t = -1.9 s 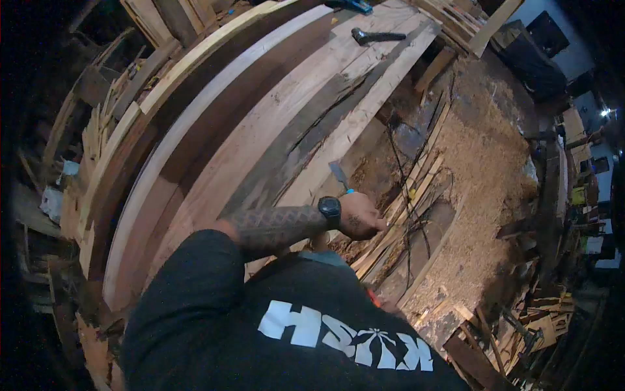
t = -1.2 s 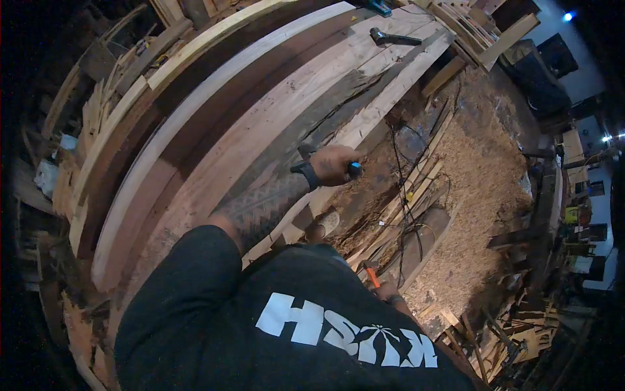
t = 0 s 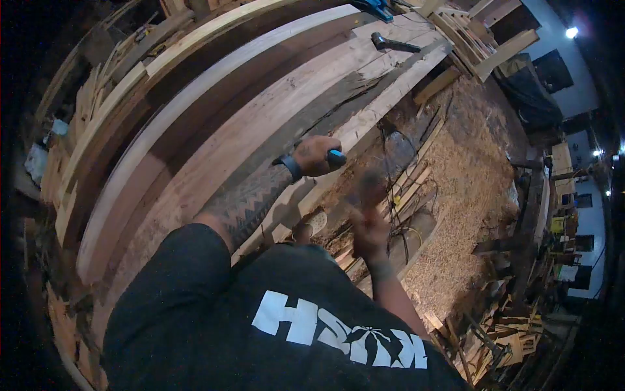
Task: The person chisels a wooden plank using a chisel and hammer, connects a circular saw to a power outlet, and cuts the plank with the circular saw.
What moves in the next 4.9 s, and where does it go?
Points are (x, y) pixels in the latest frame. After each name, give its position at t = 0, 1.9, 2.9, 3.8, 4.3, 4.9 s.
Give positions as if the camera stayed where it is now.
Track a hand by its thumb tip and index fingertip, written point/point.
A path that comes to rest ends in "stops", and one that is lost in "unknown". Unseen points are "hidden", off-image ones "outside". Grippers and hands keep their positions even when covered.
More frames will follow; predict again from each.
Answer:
blue-handled chisel: (330, 152) (338, 163) (336, 169) (339, 165) (338, 164) (315, 153)
orange-handled claw hammer: (369, 210) (454, 259) (387, 233) (447, 289) (471, 282) (395, 280)
left hand: (338, 165)/(333, 159) (346, 171)/(339, 163) (338, 174)/(344, 167) (339, 172)/(352, 164) (338, 169)/(349, 165) (360, 187)/(362, 175)
right hand: (350, 210)/(351, 214) (426, 245)/(425, 247) (372, 236)/(373, 234) (425, 261)/(421, 263) (449, 266)/(452, 262) (389, 270)/(383, 268)

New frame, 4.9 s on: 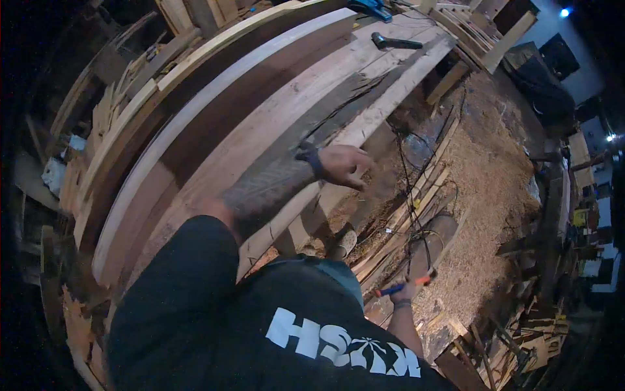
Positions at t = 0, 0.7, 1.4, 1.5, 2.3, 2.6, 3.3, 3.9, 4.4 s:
blue-handled chisel: (314, 152) (315, 159) (314, 141) (297, 106) (288, 144) (293, 153) (290, 123) (291, 126) (306, 124)
orange-handled claw hammer: (412, 284) (371, 282) (373, 288) (371, 288) (370, 281) (368, 285) (369, 247) (365, 260) (366, 262)
left hand: (362, 183)/(364, 170) (359, 193)/(371, 189) (349, 129)/(349, 125) (306, 77)/(307, 75) (304, 133)/(297, 132) (315, 149)/(305, 143) (300, 108)/(302, 106) (298, 102)/(297, 106) (325, 110)/(318, 116)
right hand: (405, 274)/(399, 272) (363, 289)/(361, 291) (364, 298)/(366, 299) (363, 300)/(364, 301) (363, 295)/(369, 295) (363, 294)/(367, 297) (363, 264)/(370, 264) (359, 277)/(365, 282) (359, 278)/(367, 285)

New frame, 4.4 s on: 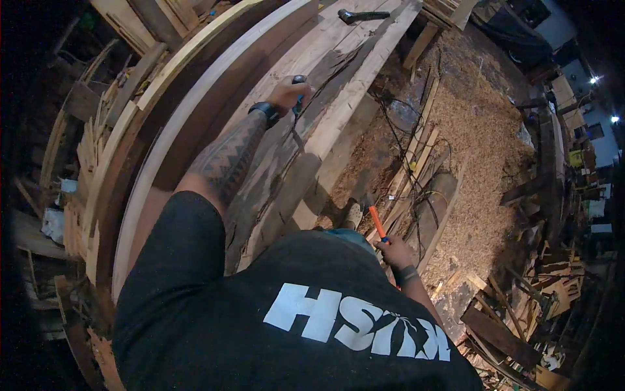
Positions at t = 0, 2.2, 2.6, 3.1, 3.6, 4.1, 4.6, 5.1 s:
blue-handled chisel: (297, 105) (306, 118) (310, 122) (305, 128) (301, 133) (304, 129) (310, 136) (311, 135)
orange-handled claw hammer: (379, 226) (412, 132) (354, 158) (395, 253) (385, 235) (369, 221) (383, 235) (377, 231)
left hand: (313, 88)/(306, 95) (318, 133)/(315, 124) (317, 137)/(318, 128) (347, 141)/(337, 135) (347, 150)/(348, 142) (355, 153)/(358, 139) (356, 160)/(361, 147) (361, 158)/(361, 151)
right hand: (375, 242)/(384, 248) (390, 143)/(385, 153) (352, 168)/(355, 180) (388, 261)/(396, 268) (381, 244)/(390, 252) (366, 228)/(374, 235) (376, 237)/(383, 249) (372, 237)/(379, 244)

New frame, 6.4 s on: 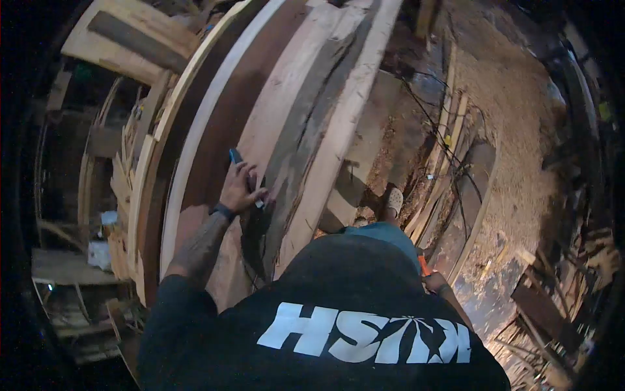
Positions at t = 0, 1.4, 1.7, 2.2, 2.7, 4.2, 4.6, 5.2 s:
blue-handled chisel: (244, 176) (302, 192) (327, 207) (328, 204) (331, 205) (327, 202) (326, 202) (314, 212)
orange-handled claw hammer: (425, 267) (449, 198) (437, 169) (381, 150) (356, 167) (340, 157) (338, 162) (352, 147)
left hand: (262, 193)/(259, 176) (309, 207)/(315, 211) (328, 215)/(341, 216) (340, 215)/(331, 220) (337, 212)/(336, 217) (334, 212)/(330, 216) (332, 212)/(330, 216) (309, 220)/(318, 225)
right hand: (418, 279)/(425, 283) (457, 210)/(459, 203) (445, 177)/(447, 172) (399, 166)/(399, 166) (373, 172)/(374, 166) (363, 173)/(361, 167) (360, 172)/(363, 164) (371, 161)/(375, 158)

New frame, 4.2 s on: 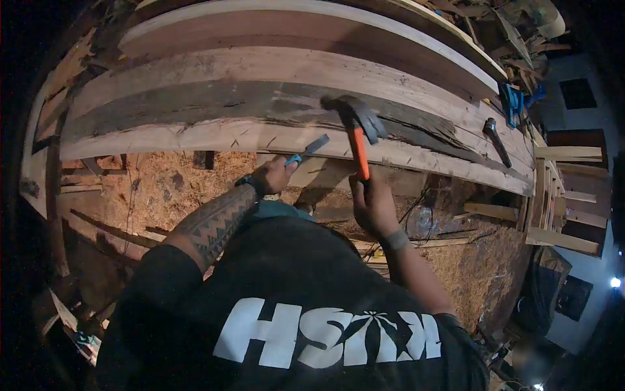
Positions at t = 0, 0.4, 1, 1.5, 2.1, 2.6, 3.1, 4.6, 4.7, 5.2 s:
blue-handled chisel: (301, 154) (301, 154) (291, 144) (288, 139) (304, 135) (305, 136) (291, 130) (253, 74) stops
orange-handled claw hammer: (361, 156) (355, 155) (377, 166) (390, 183) (348, 167) (355, 174) (381, 209) (472, 160) (477, 144) (476, 129)
left hand: (294, 165)/(285, 162) (293, 163)/(285, 162) (282, 142)/(277, 152) (278, 135)/(273, 142) (290, 143)/(293, 131) (289, 141)/(291, 128) (284, 138)/(284, 123) (417, 99)/(413, 86) (403, 102)/(395, 89) (396, 104)/(387, 93)
right hand: (353, 183)/(357, 179) (353, 180)/(359, 179) (372, 187)/(373, 190) (382, 195)/(382, 198) (348, 190)/(353, 185) (352, 195)/(358, 194) (373, 217)/(377, 225) (473, 170)/(476, 171) (479, 157)/(483, 155) (467, 111)/(471, 99)

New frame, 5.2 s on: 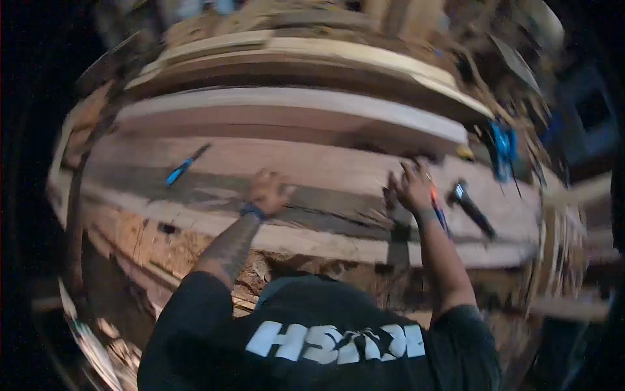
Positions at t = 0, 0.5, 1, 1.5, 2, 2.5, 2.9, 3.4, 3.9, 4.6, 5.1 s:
blue-handled chisel: (187, 163) (187, 163) (187, 163) (187, 163) (187, 163) (187, 163) (205, 161) (372, 225) (445, 231) (463, 232) (491, 232)
orange-handled claw hammer: (436, 203) (436, 203) (436, 203) (436, 203) (436, 203) (436, 203) (436, 203) (436, 203) (432, 205) (445, 207) (465, 211)
left hand: (291, 189)/(284, 177) (286, 191)/(278, 175) (286, 191)/(278, 175) (287, 192)/(280, 176) (286, 193)/(280, 177) (238, 172)/(233, 155) (203, 168)/(199, 159) (357, 229)/(363, 214) (435, 227)/(442, 220) (458, 224)/(467, 219) (481, 228)/(491, 219)
right hand: (399, 180)/(408, 163) (385, 173)/(394, 158) (386, 173)/(395, 159) (387, 174)/(395, 161) (290, 258)/(281, 245) (298, 275)/(303, 265) (337, 345)/(346, 344) (338, 343)/(339, 341) (346, 386)/(349, 381) (396, 363)/(397, 364) (463, 320)/(463, 320)

